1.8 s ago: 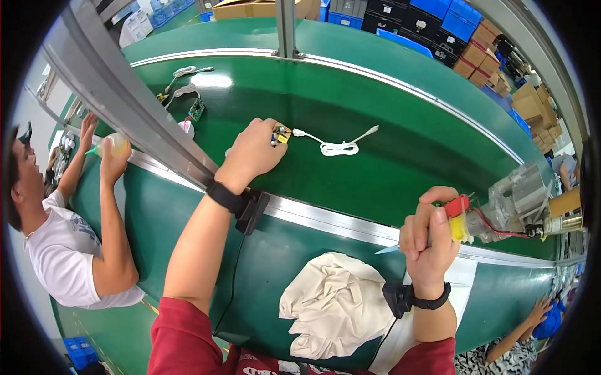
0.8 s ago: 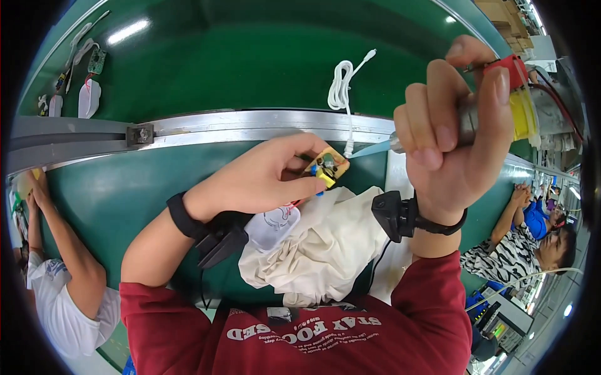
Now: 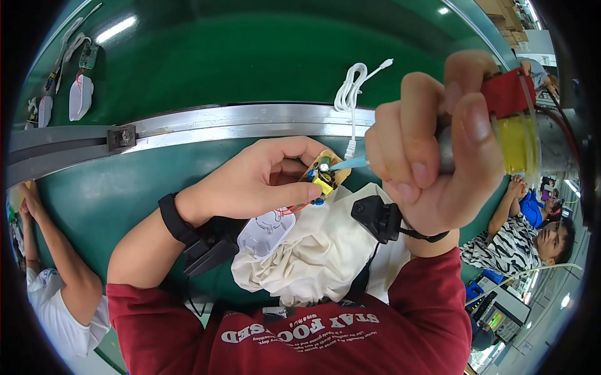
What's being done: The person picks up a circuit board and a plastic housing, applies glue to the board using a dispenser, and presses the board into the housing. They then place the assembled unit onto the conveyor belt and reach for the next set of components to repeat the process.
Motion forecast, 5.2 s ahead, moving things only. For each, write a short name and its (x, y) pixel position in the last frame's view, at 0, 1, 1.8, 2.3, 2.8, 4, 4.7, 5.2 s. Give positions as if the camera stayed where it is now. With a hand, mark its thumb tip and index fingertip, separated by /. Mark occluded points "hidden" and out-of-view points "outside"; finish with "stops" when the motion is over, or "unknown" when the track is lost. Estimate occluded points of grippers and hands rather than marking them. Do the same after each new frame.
circuit board with white housing and cable: (325, 176) (341, 177) (485, 13) stops
circuit board with white housing and cable: (88, 56) (88, 56) (88, 56) (178, 17) (162, 52) (343, 194) (340, 202) (326, 204)
left hand: (318, 193)/(334, 165) (340, 195)/(361, 158) outside (164, 19)/(153, 21) (122, 70)/(152, 41) (332, 211)/(356, 162) (330, 215)/(355, 168) (322, 216)/(351, 164)

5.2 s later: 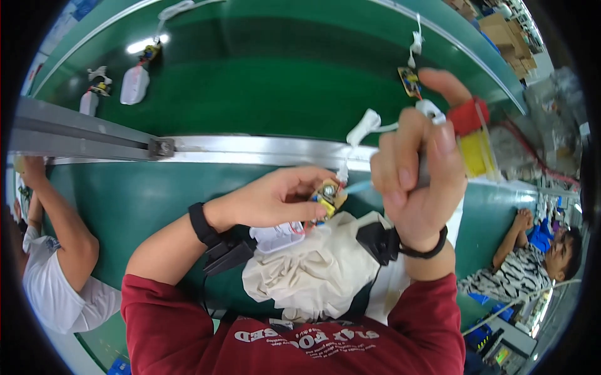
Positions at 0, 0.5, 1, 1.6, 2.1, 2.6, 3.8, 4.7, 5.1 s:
glue dispenser with blue nozzle: (494, 150) (494, 171) (484, 165) (478, 157) (473, 171) (464, 162) (440, 159) (449, 153) (428, 133)
circuit board with white housing and cable: (328, 199) (318, 49) (308, 50) stops
circuit board with white housing and cable: (149, 53) (149, 53) (151, 55) (224, 166) (298, 213) (299, 211) (294, 207) (284, 93) (264, 49)
left hand: (324, 213)/(343, 183) (328, 65)/(333, 40) (172, 51)/(159, 49) (223, 153)/(238, 139) (292, 224)/(308, 195) (293, 224)/(311, 193) (290, 211)/(306, 185) (289, 103)/(302, 68) (202, 38)/(196, 17)
right hand: (453, 120)/(419, 75) (441, 151)/(410, 94) (421, 145)/(394, 94) (409, 122)/(376, 79) (407, 137)/(370, 97) (391, 138)/(372, 104) (374, 137)/(355, 104) (398, 150)/(363, 91) (368, 124)/(340, 80)

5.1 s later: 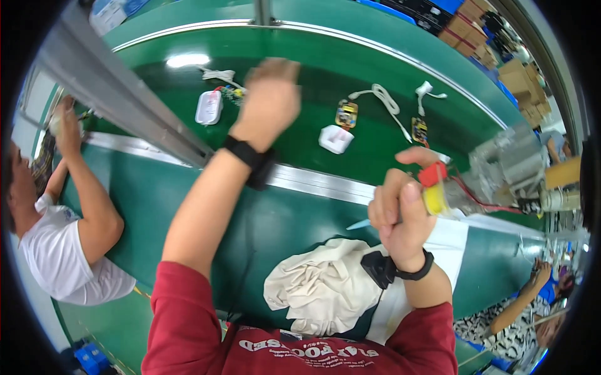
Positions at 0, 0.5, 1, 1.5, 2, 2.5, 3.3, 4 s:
glue dispenser with blue nozzle: (451, 195) (417, 177) (382, 171) (367, 159) (378, 157) (381, 152) (422, 156) (407, 181)
circuit board with white housing and cable: (232, 94) (227, 87) (260, 124) (248, 169) (284, 188) (287, 194) (299, 219) (301, 222)
left hand: (295, 85)/(295, 65) (233, 104)/(230, 94) (257, 132)/(262, 121) (246, 175)/(250, 168) (257, 190)/(270, 180) (256, 202)/(271, 176) (291, 246)/(309, 216) (300, 254)/(322, 227)
right hand: (417, 184)/(403, 154) (373, 167)/(369, 146) (340, 162)/(340, 142) (329, 154)/(335, 128) (337, 150)/(343, 131) (345, 140)/(352, 127) (376, 134)/(360, 125) (354, 173)/(357, 166)

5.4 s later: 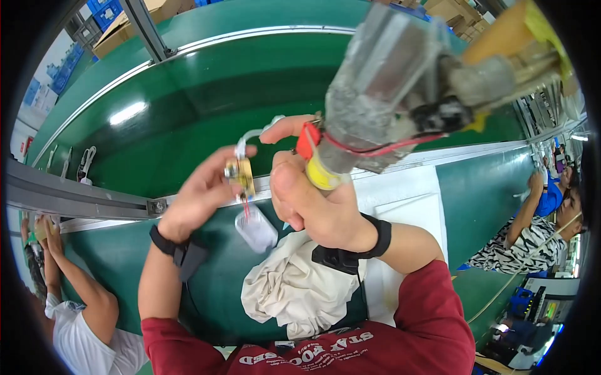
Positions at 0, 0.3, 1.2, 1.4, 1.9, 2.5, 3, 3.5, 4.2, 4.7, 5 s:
glue dispenser with blue nozzle: (336, 157) (326, 153) (334, 140) (333, 140) hidden hidden (280, 167) (248, 177) (192, 193) (169, 195) (161, 210)
circuit board with white housing and cable: (240, 175) (250, 98) (204, 105) stops
left hand: (243, 186)/(251, 152) (258, 107)/(256, 85) (228, 199)/(225, 184) (224, 198)/(222, 184) (225, 215)/(216, 200) (209, 208)/(198, 206) (178, 186)/(182, 181) (166, 195)/(167, 181) (157, 198)/(157, 187) (147, 198)/(147, 189) (147, 201)/(145, 192)
right hand: (284, 166)/(272, 135) (270, 162)/(265, 138) (276, 148)/(267, 129) (275, 148)/(265, 131) unknown

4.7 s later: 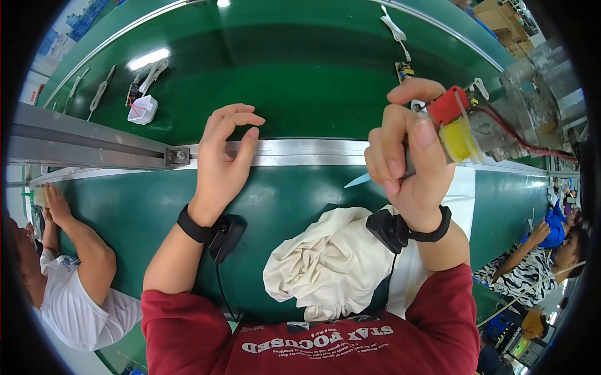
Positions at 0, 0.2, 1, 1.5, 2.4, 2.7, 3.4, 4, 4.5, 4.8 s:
glue dispenser with blue nozzle: (475, 135) (469, 142) (477, 130) (468, 133) (467, 123) (467, 121) (453, 107) (449, 111) (443, 98) (443, 94)
circuit board with white housing and cable: (134, 94) (134, 94) (134, 94) (134, 94) (202, 78) (207, 83) (245, 113) (311, 184) (319, 183) (321, 183)
left hand: (252, 131)/(257, 121) (248, 135)/(253, 124) (254, 134)/(259, 123) (190, 113)/(186, 81) (202, 80)/(203, 66) (209, 79)/(197, 76) (238, 94)/(268, 98) (313, 189)/(326, 174) (317, 191)/(334, 174) (317, 191)/(334, 174)

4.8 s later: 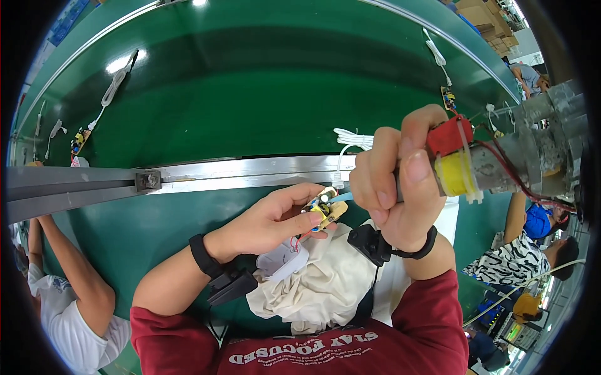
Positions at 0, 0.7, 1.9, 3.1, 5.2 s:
glue dispenser with blue nozzle: (475, 170) (489, 152) (466, 151) (418, 137) (325, 118)
circuit board with white housing and cable: (326, 208) (329, 204) (290, 60) stops
circuit board with white housing and cable: (80, 140) (80, 140) (80, 140) (163, 102) (244, 188)
left hand: (322, 217)/(338, 196) (328, 216)/(342, 194) (246, 62)/(238, 29) (168, 118)/(161, 100) (261, 207)/(276, 184)
right hand: (420, 149)/(407, 143) (441, 131)/(419, 117) (433, 144)/(388, 103) (352, 128)/(323, 100) (267, 121)/(283, 117)

